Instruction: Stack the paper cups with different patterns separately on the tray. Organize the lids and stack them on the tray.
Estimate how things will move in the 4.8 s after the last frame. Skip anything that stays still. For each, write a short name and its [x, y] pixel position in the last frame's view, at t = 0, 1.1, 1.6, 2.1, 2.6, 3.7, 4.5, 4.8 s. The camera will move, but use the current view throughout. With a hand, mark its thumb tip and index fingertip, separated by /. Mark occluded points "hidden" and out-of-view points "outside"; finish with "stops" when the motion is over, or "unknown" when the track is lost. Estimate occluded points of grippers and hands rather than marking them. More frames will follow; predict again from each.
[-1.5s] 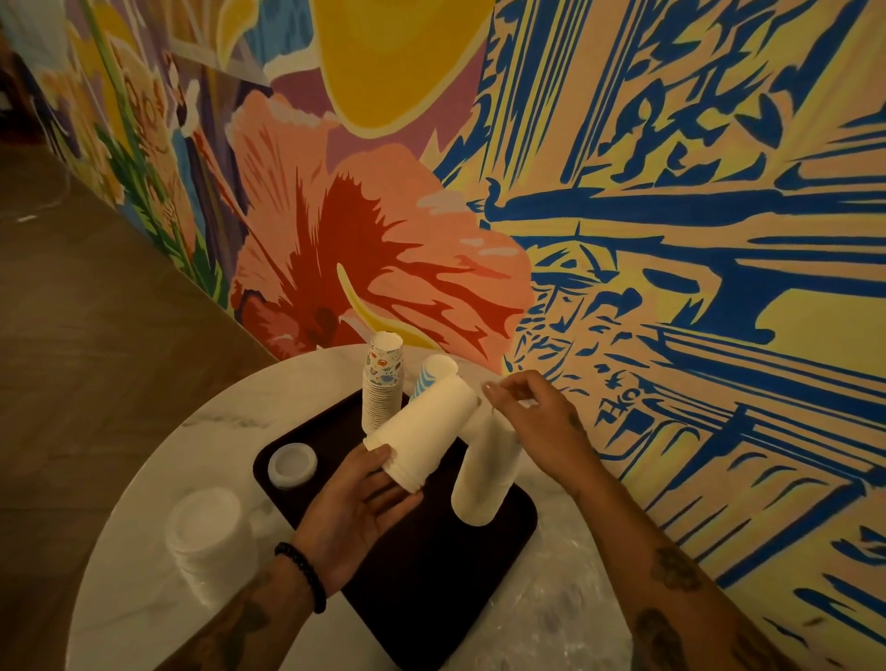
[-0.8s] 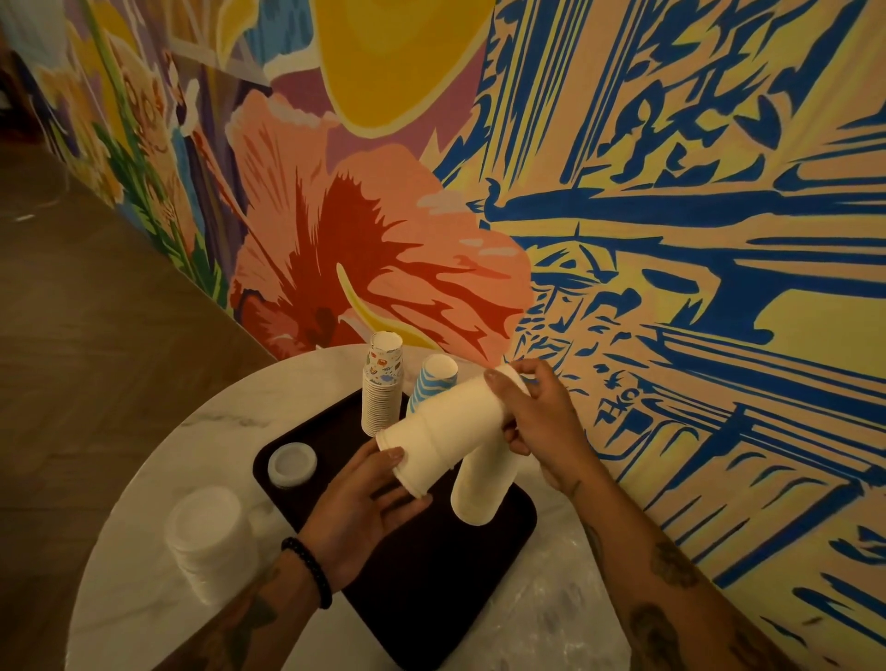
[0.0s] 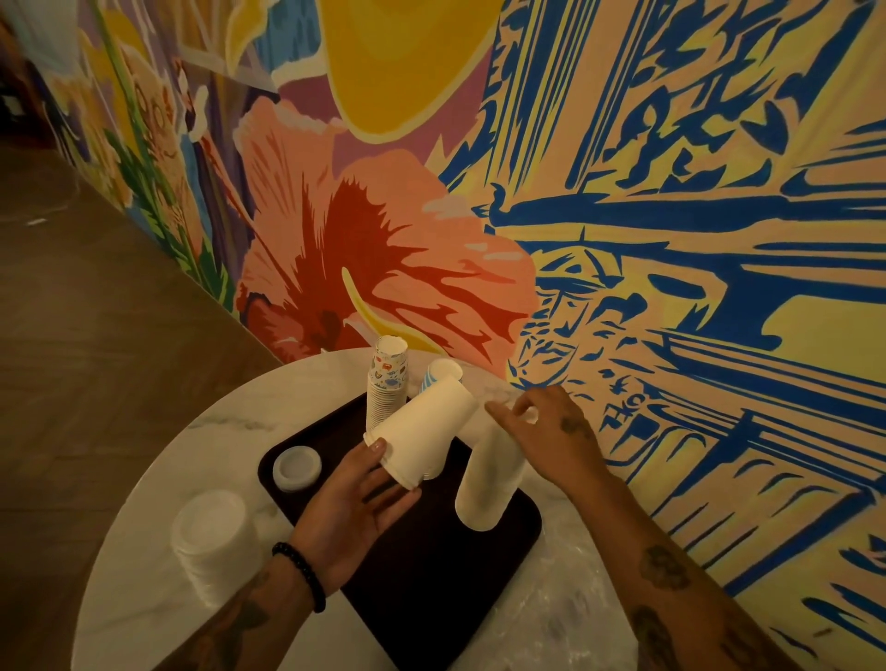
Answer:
white paper cup: [424, 430] [535, 366] [507, 435] [501, 462] [501, 462] hidden hidden hidden
white paper cup: hidden [420, 431] [421, 433] [460, 426] [534, 385] [508, 437] stops
left hand: [386, 447]/[393, 437] [407, 467]/[402, 445] [398, 461]/[398, 443] [439, 454]/[435, 428] [438, 523]/[434, 492] [157, 500]/[161, 471] [195, 570]/[188, 514] [193, 581]/[211, 504]
right hand: [490, 404]/[515, 412] [537, 337]/[580, 329] [492, 423]/[523, 412] [482, 386]/[497, 374] [522, 361]/[560, 342] [257, 554]/[275, 509] [169, 569]/[209, 511] [176, 553]/[219, 494]

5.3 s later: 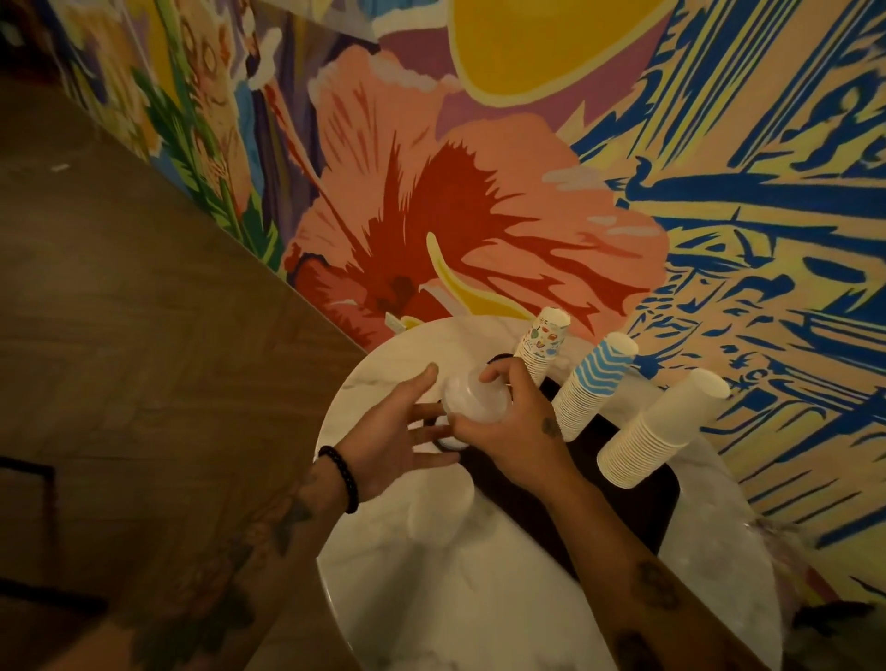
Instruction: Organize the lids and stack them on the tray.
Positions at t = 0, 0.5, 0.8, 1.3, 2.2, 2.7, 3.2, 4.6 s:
bunch of translucent plastic lids: [475, 397] [455, 379] [439, 368] [401, 377] [423, 398] [424, 401] [406, 407] [405, 406]
left hand: [442, 373]/[454, 382] [472, 369]/[465, 351] [447, 361]/[451, 346] [407, 363]/[414, 361] [433, 380]/[436, 383] [437, 383]/[440, 386] [416, 393]/[418, 391] [419, 384]/[420, 385]
right hand: [448, 418]/[483, 378] [441, 391]/[460, 360] [440, 372]/[461, 335] [447, 402]/[469, 372] [444, 395]/[443, 377] [439, 404]/[451, 374] [442, 433]/[459, 395] [435, 404]/[450, 369]

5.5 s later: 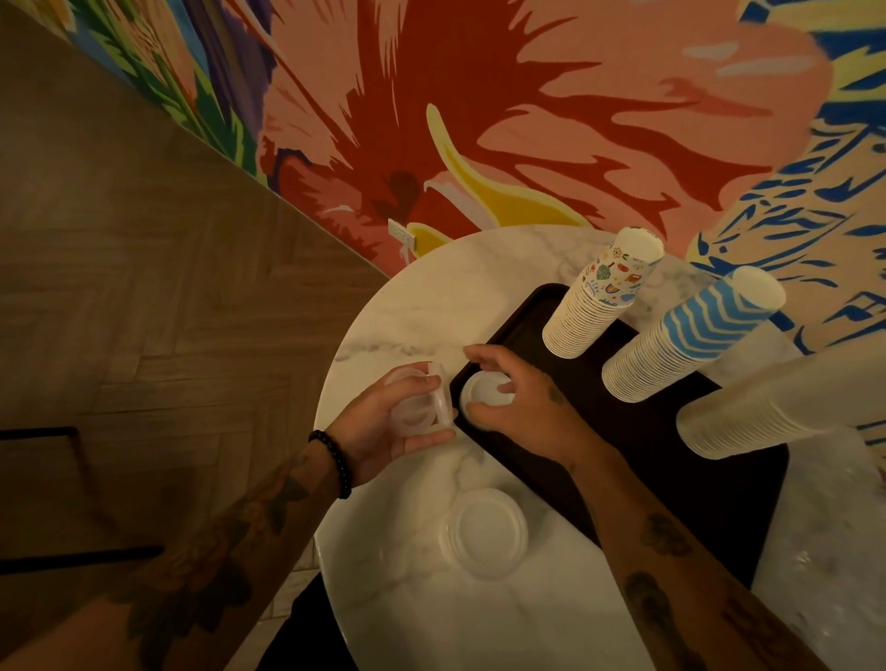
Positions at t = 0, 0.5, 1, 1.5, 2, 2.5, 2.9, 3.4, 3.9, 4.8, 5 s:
bunch of translucent plastic lids: [421, 401] [420, 400] [409, 400] [421, 393] [426, 397] [405, 390] [420, 387] [462, 376] [487, 394] [489, 402] [489, 402]
stack of translucent plastic lids: [482, 535] [482, 535] [482, 535] [482, 535] [482, 535] [482, 535] [482, 535] [482, 535] [482, 535] [482, 535] [463, 545]
left hand: [443, 384]/[445, 376] [445, 382]/[449, 374] [422, 375]/[431, 367] [432, 362]/[441, 368] [438, 357]/[465, 370] [398, 355]/[425, 372] [412, 343]/[436, 366] [438, 335]/[461, 369] [413, 450]/[401, 399] [440, 581]/[453, 479] [476, 601]/[475, 477]
right hand: [464, 408]/[465, 348] [442, 424]/[451, 356] [473, 417]/[489, 356] [467, 406]/[481, 333] [443, 410]/[461, 338] [470, 419]/[491, 355] [464, 399]/[483, 342] [448, 410]/[462, 356] [468, 420]/[486, 376] [459, 544]/[468, 477] [472, 589]/[465, 499]

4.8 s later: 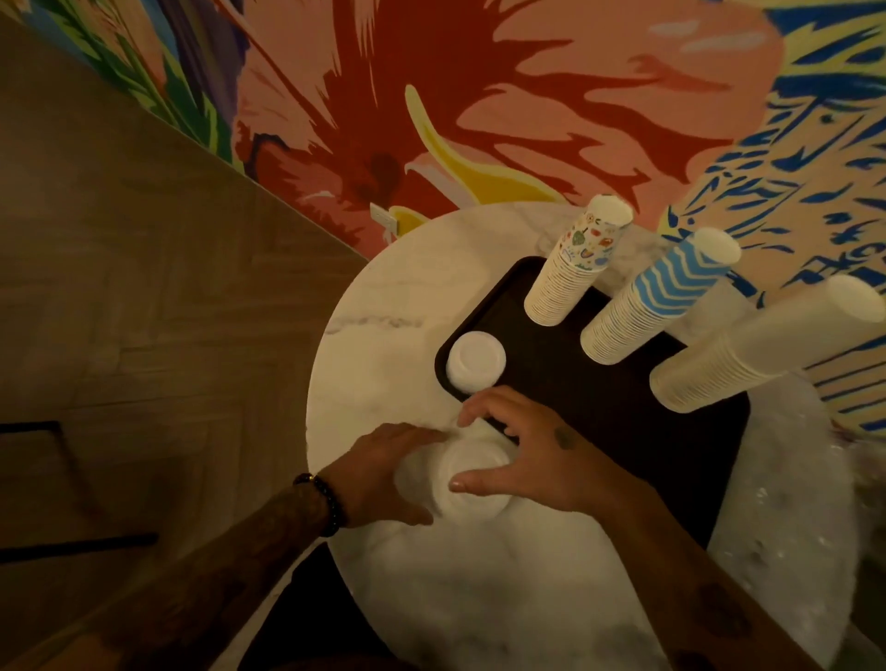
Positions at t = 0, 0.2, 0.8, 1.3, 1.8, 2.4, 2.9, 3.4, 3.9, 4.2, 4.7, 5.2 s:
bunch of translucent plastic lids: [472, 476] [472, 480] [448, 454] [432, 429] [466, 357] [427, 300] [420, 324] [395, 328] [412, 327] [423, 330] [394, 331] [407, 330]
stack of translucent plastic lids: [464, 483] [455, 489] [438, 463] [416, 449] [427, 438] stops
left hand: [434, 523]/[444, 435] [469, 540]/[464, 432] [445, 499]/[439, 418] [427, 478]/[420, 402] [366, 387]/[379, 344] [417, 276]/[442, 282] [424, 298]/[435, 300] [403, 307]/[406, 296] [425, 302]/[431, 294] [438, 301]/[443, 299] [401, 290]/[409, 302] [412, 286]/[422, 303]
right hand: [452, 482]/[458, 424] [465, 525]/[456, 445] [436, 495]/[433, 414] [421, 461]/[419, 387] [444, 392]/[462, 326] [403, 325]/[437, 264] [440, 323]/[454, 282] [457, 368]/[473, 329] [452, 336]/[454, 288] [424, 354]/[437, 289] [460, 368]/[473, 309] [458, 352]/[470, 295]

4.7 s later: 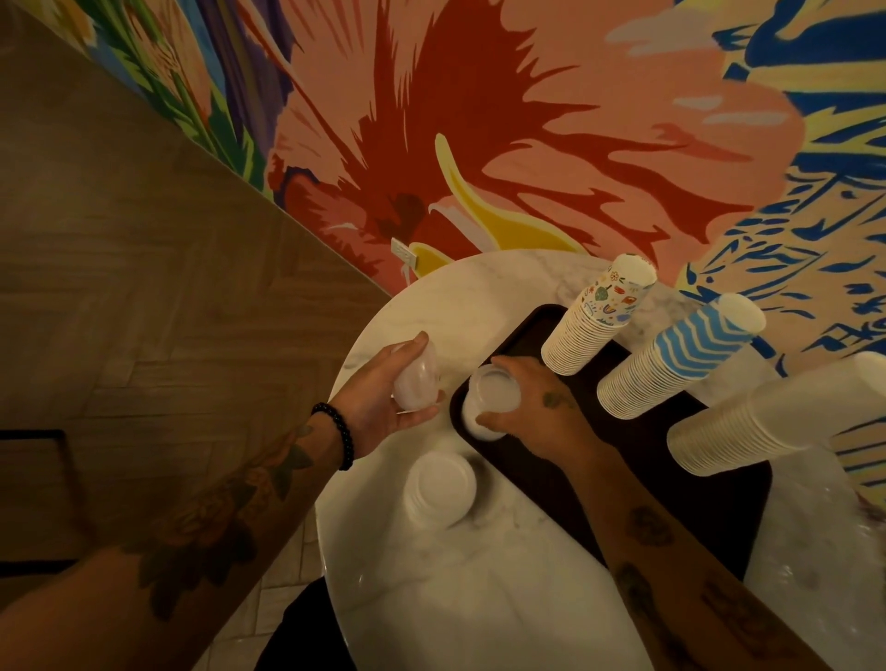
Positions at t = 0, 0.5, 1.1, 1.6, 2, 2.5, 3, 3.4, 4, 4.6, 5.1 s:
bunch of translucent plastic lids: [415, 376] [429, 376] [425, 380] [411, 380] [436, 377] [441, 381] [420, 373] [423, 372] [439, 380] [419, 373] [435, 372]
left hand: [426, 337]/[432, 347] [438, 334]/[445, 350] [438, 334]/[445, 354] [416, 347]/[424, 359] [449, 340]/[454, 356] [448, 349]/[465, 361] [430, 337]/[437, 352] [432, 333]/[440, 350] [453, 332]/[468, 358] [419, 333]/[436, 360] [434, 327]/[448, 356]
right hand: [477, 417]/[494, 357] [477, 401]/[492, 344] [466, 393]/[488, 335] [477, 421]/[494, 362] [443, 399]/[458, 328] [450, 404]/[463, 339] [480, 409]/[497, 347] [477, 411]/[497, 351] [465, 382]/[485, 319] [480, 416]/[497, 359] [473, 411]/[498, 340]

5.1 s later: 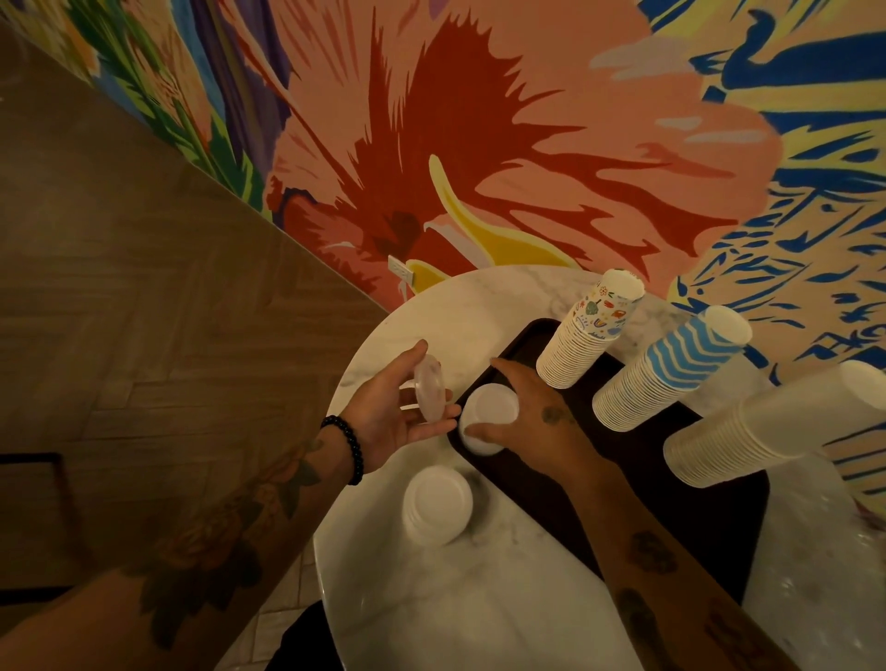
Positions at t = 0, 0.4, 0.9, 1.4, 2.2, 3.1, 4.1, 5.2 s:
bunch of translucent plastic lids: [429, 389] [463, 384] [494, 398] [488, 408] [488, 416] stops
stack of translucent plastic lids: [438, 506] [438, 506] [438, 506] [438, 506] [438, 506] [442, 503] [450, 495] [431, 447]
left hand: [427, 345]/[442, 373] [462, 338]/[482, 363] [429, 429]/[428, 390] [397, 471]/[411, 421] [393, 494]/[408, 439] [448, 550]/[434, 452] [433, 529]/[435, 463] [456, 487]/[445, 413]
right hand: [468, 427]/[491, 355] [444, 413]/[461, 335] [478, 419]/[485, 354] [477, 430]/[488, 372] [456, 437]/[473, 380] [421, 548]/[442, 477] [431, 546]/[463, 471] [427, 466]/[451, 437]

